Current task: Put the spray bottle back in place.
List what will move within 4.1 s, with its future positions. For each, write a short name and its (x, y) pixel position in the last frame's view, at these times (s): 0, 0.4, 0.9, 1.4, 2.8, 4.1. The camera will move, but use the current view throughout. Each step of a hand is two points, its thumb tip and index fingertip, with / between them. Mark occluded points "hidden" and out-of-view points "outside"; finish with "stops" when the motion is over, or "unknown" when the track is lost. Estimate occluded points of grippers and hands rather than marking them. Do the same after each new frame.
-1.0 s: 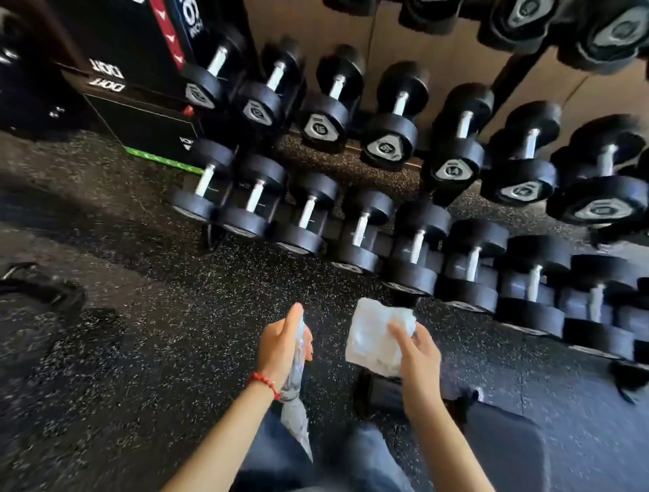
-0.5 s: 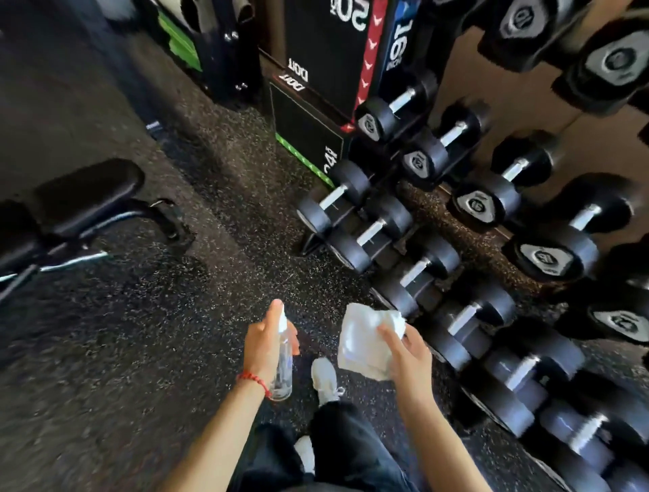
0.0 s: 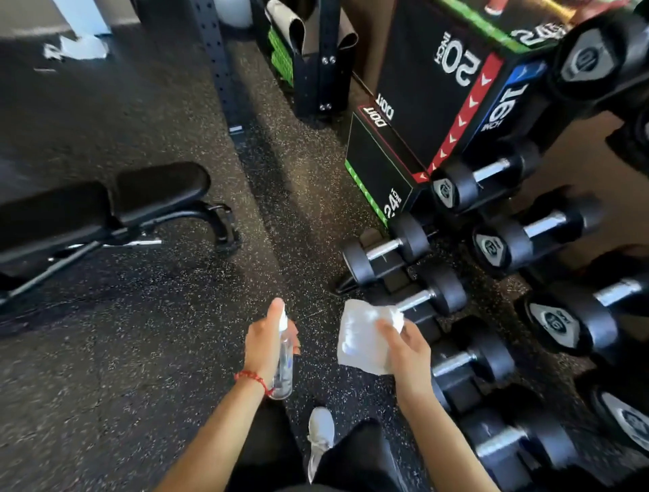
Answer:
clear spray bottle: (283, 357) (265, 250) (252, 144) (281, 82) outside outside
folded white wipe: (368, 337) (328, 235) (302, 133) (322, 75) outside outside
left hand: (278, 296)/(296, 335) (257, 210)/(274, 238) (248, 116)/(259, 134) (277, 59)/(287, 73) outside outside
right hand: (379, 321)/(376, 326) (336, 221)/(335, 228) (308, 123)/(309, 129) (328, 67)/(328, 69) outside outside

